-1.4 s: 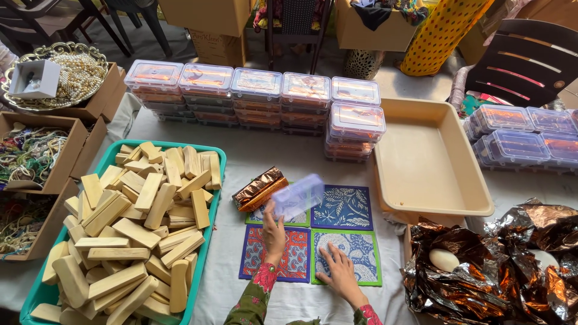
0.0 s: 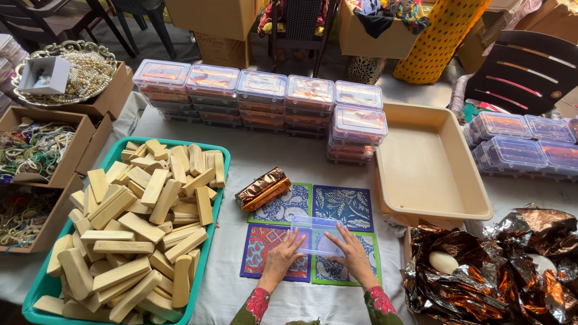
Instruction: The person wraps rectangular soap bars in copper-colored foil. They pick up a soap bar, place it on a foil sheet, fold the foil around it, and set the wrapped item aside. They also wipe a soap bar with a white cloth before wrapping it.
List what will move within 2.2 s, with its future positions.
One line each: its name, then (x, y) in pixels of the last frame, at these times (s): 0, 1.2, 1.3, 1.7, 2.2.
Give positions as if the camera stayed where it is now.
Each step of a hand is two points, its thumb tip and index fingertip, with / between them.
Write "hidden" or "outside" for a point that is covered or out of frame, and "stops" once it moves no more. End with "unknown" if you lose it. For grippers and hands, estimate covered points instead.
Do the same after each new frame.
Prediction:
clear plastic hinged box: (313, 237) (318, 234) (318, 232) (317, 223) (319, 223)
left hand: (304, 257)/(304, 235) (300, 218)/(285, 205) (296, 215)/(285, 212) (303, 224)/(294, 206) (313, 248)/(295, 223)
right hand: (328, 260)/(325, 232) (328, 256)/(334, 249) (328, 256)/(335, 252) (328, 256)/(338, 256) (330, 255)/(340, 255)

